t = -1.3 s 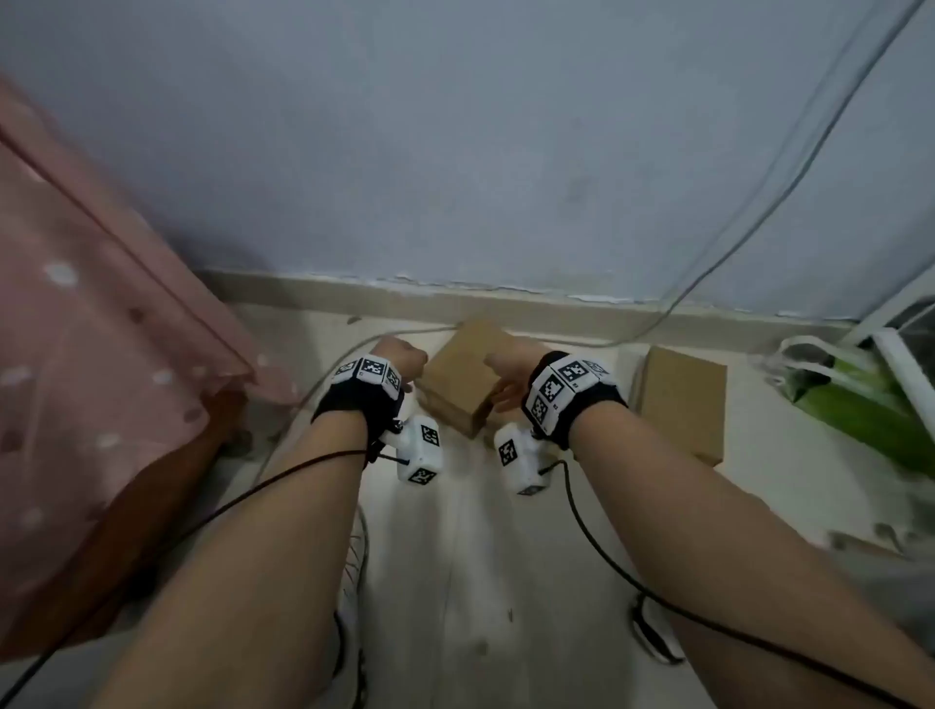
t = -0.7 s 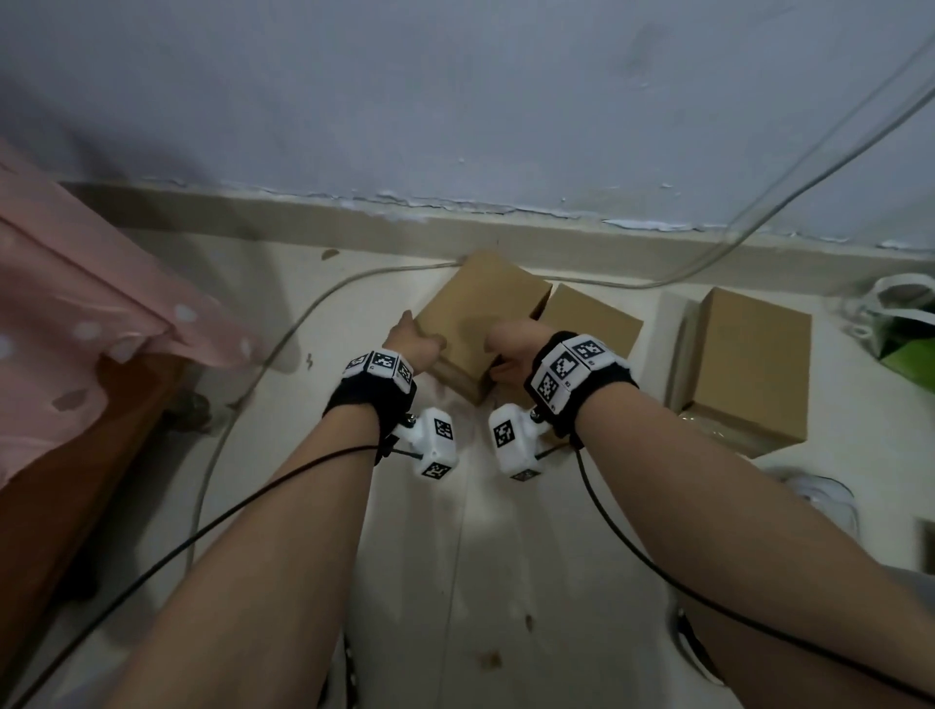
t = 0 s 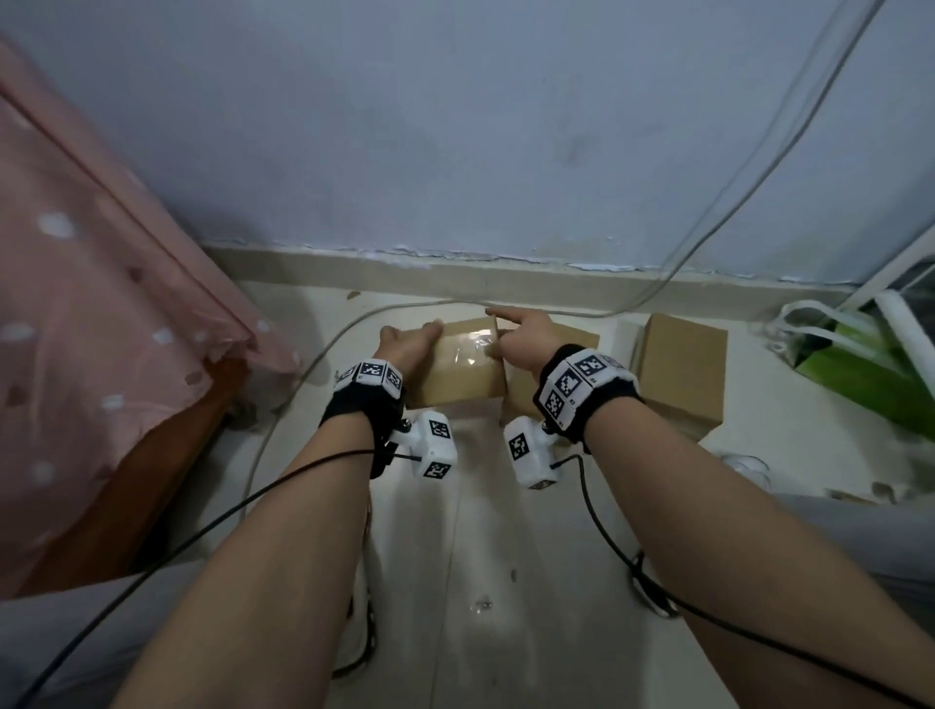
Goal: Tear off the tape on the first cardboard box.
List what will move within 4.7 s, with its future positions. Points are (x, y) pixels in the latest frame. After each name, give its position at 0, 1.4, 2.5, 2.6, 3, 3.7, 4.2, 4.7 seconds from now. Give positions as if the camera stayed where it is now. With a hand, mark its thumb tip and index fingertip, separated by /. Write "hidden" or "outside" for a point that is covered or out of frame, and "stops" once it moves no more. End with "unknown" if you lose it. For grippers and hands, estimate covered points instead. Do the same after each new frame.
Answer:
small brown cardboard box: (456, 363) (480, 436) (469, 431) stops
strip of clear packing tape: (470, 348) (495, 410) (458, 414) (457, 414) (455, 416) (453, 418) (450, 419) (446, 420)
left hand: (444, 319)/(403, 338) (458, 415)/(435, 399) (436, 409)/(435, 410) stops
right hand: (489, 351)/(481, 313) (489, 414)/(507, 403) (463, 414)/(468, 389) (455, 425)/(463, 408) (453, 425)/(471, 413) (459, 418)/(475, 417) stops

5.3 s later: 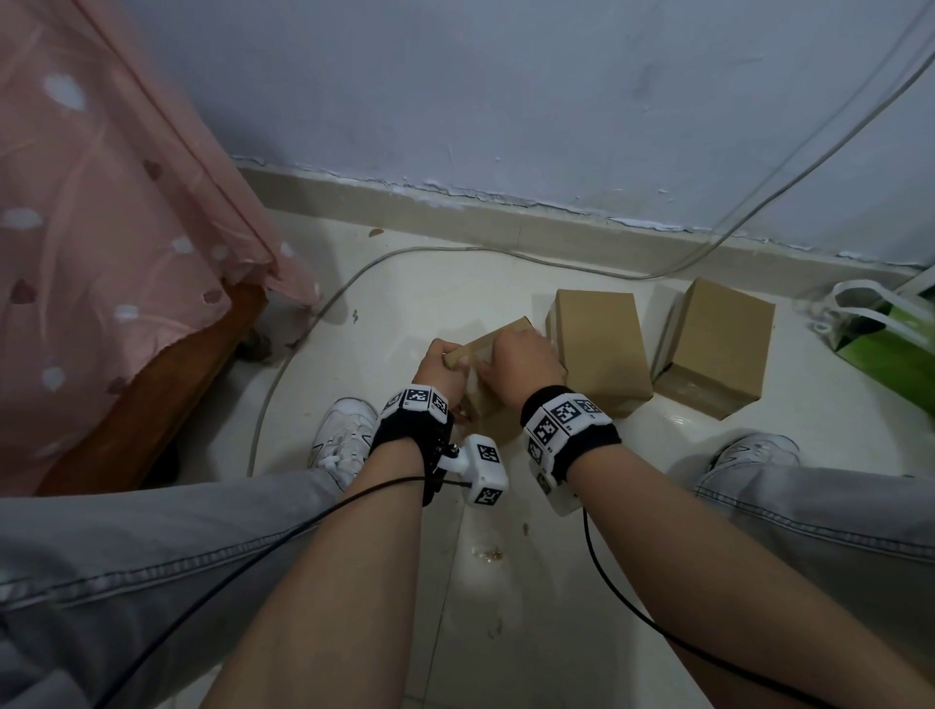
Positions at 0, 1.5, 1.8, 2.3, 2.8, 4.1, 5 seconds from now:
right hand: (474, 358)/(501, 368) (488, 350)/(476, 354) (493, 348)/(484, 355) (519, 347)/(496, 354) (493, 356)/(504, 364) (496, 357)/(502, 366) (519, 345)/(518, 346)

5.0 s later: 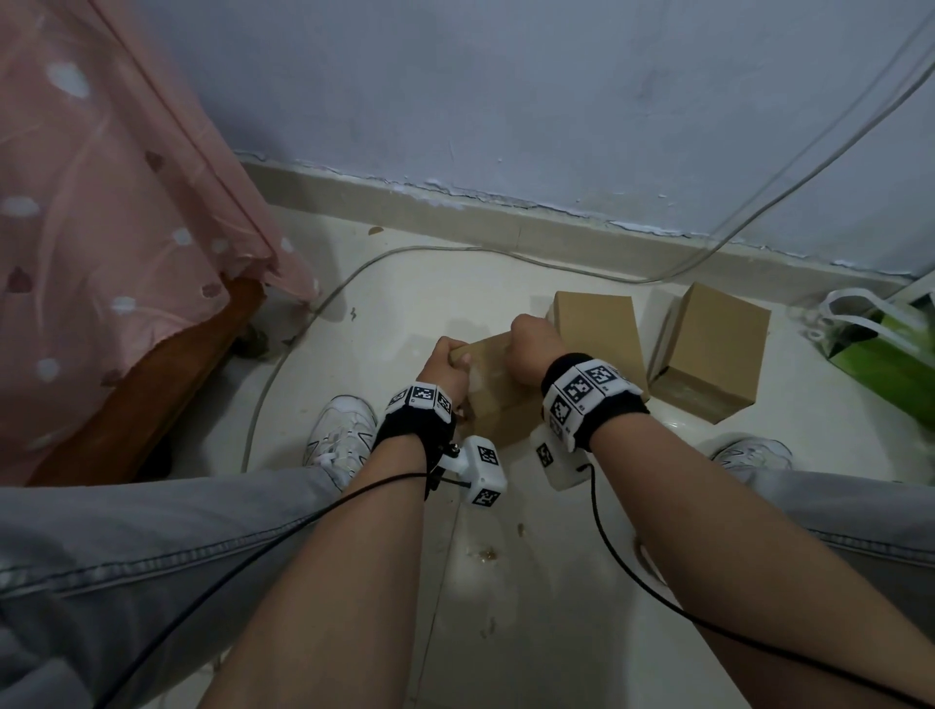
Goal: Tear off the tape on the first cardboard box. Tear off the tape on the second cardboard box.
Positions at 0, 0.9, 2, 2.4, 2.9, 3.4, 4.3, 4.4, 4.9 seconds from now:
small brown cardboard box: (497, 386) (486, 371) (500, 391) (505, 421) (494, 398) (482, 398) (497, 402) (496, 402) (482, 401)
strip of clear packing tape: (489, 365) (517, 342) (515, 349) (520, 380) (559, 361) (534, 360) (520, 379) (521, 379) (554, 363)
left hand: (467, 354)/(470, 354) (510, 410)/(482, 316) (477, 425)/(433, 324) (476, 463)/(468, 378) (456, 460)/(433, 383) (446, 463)/(437, 370) (482, 446)/(471, 366) (482, 446)/(470, 367) (459, 445)/(443, 371)
right hand: (518, 346)/(517, 346) (533, 339)/(527, 317) (531, 307)/(521, 305) (525, 337)/(513, 348) (615, 326)/(608, 330) (547, 347)/(547, 353) (533, 363)/(536, 372) (538, 362)/(541, 367) (571, 357)/(569, 366)

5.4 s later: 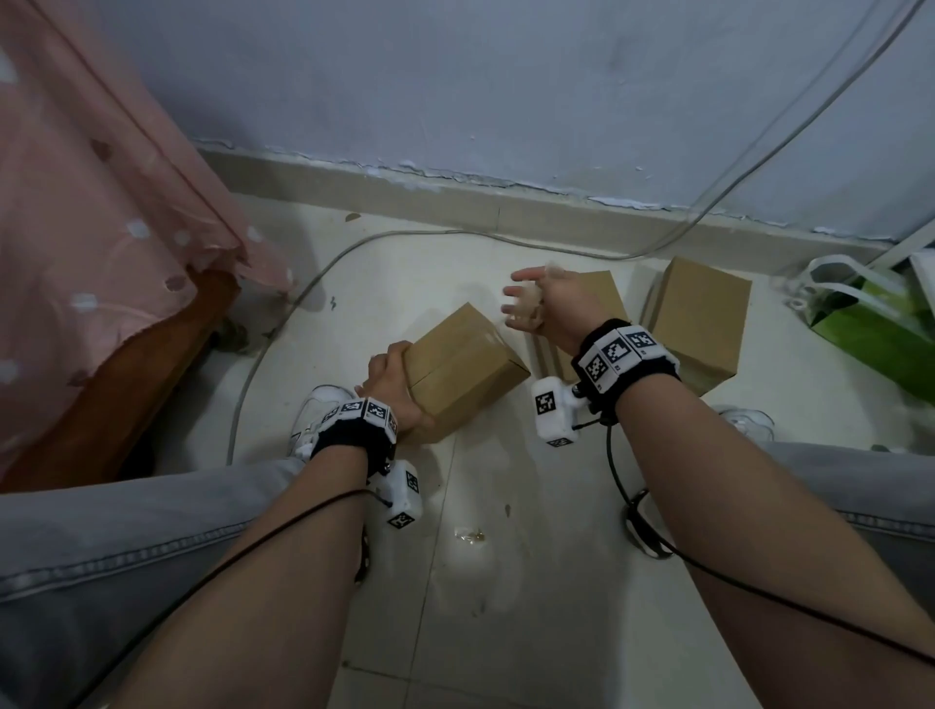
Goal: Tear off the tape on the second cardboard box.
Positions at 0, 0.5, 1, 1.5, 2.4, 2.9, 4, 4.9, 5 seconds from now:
small brown cardboard box: (459, 371) (487, 363) (469, 363) (455, 363) (464, 356) (461, 358) (483, 395) (459, 377) (463, 381)
strip of clear packing tape: (527, 304) (497, 319) (514, 336) (526, 400) (513, 443) (505, 465) stops
left hand: (436, 425)/(411, 347) (486, 394)/(446, 296) (464, 397)/(427, 320) (440, 404)/(399, 336) (451, 404)/(410, 337) (452, 405)/(407, 337) (462, 442)/(429, 351) (430, 356)/(401, 325) (440, 354)/(418, 350)
right hand: (531, 285)/(513, 285) (486, 249)/(489, 297) (511, 344)/(526, 338) (539, 382)/(547, 385) (516, 460)/(515, 458) (519, 439)/(504, 445) (516, 338)/(522, 312) (508, 355)/(484, 331) (512, 343)/(502, 331)

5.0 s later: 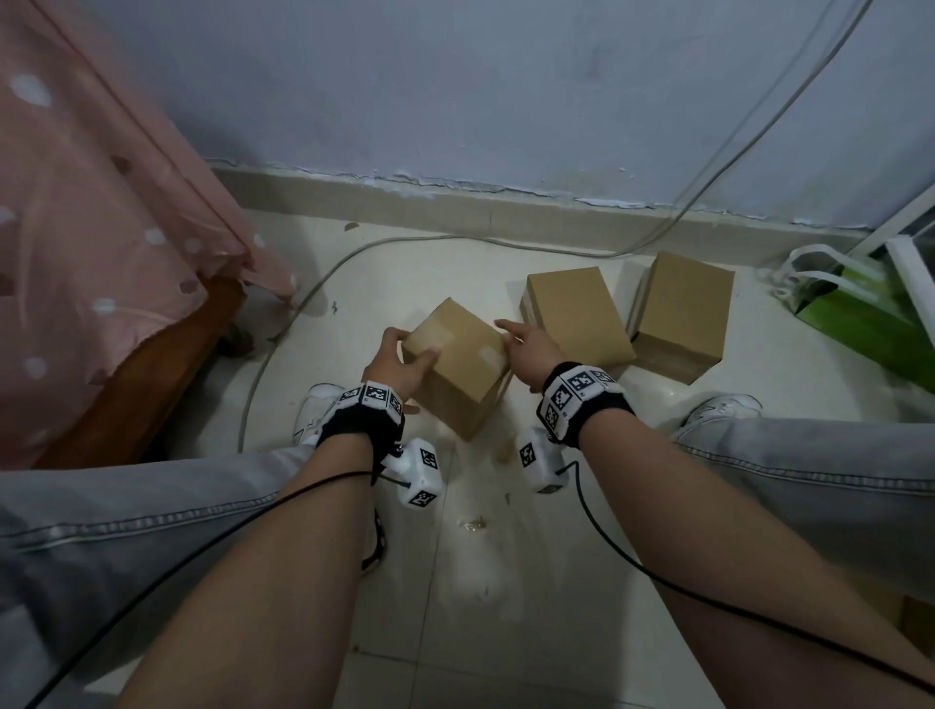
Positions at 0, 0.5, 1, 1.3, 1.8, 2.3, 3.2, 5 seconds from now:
small brown cardboard box: (459, 367) (468, 386) stops
left hand: (437, 346)/(416, 344) (461, 356)/(439, 352) (459, 354)/(432, 351) (447, 340)/(448, 326) (476, 324)/(476, 329) (471, 323)/(470, 324) (458, 323)/(463, 326) (453, 333)/(447, 338)
right hand: (505, 334)/(496, 324) (508, 328)/(519, 330) (519, 351)/(528, 348) (502, 322)/(500, 326) (488, 328)/(474, 327) (483, 320)/(470, 320) (476, 322)/(457, 321) (460, 336)/(441, 352)

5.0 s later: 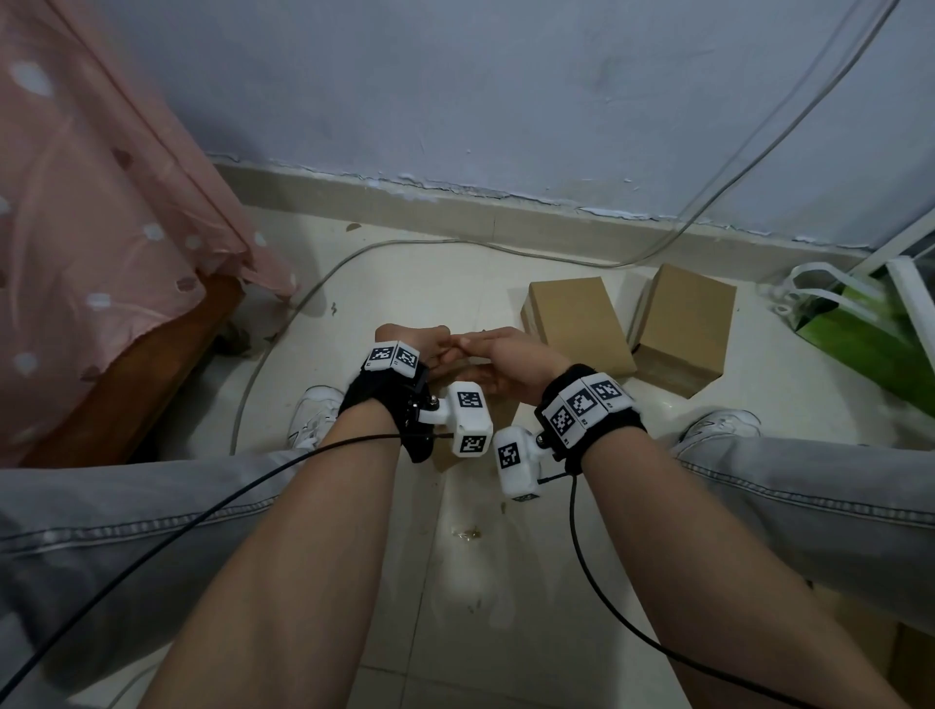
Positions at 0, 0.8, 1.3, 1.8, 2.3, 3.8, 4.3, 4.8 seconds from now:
left hand: (455, 340)/(448, 345) (449, 339)/(439, 348) (436, 335)/(436, 338) (370, 402)/(379, 402) (403, 435)/(407, 440) (449, 359)/(422, 385) (447, 357)/(418, 379) (447, 358)/(422, 387)
right hand: (462, 344)/(442, 359) (459, 339)/(433, 349) (467, 324)/(443, 330) (519, 336)/(503, 335) (522, 334)/(504, 329) (470, 364)/(481, 366) (474, 353)/(479, 355) (479, 350)/(480, 355)

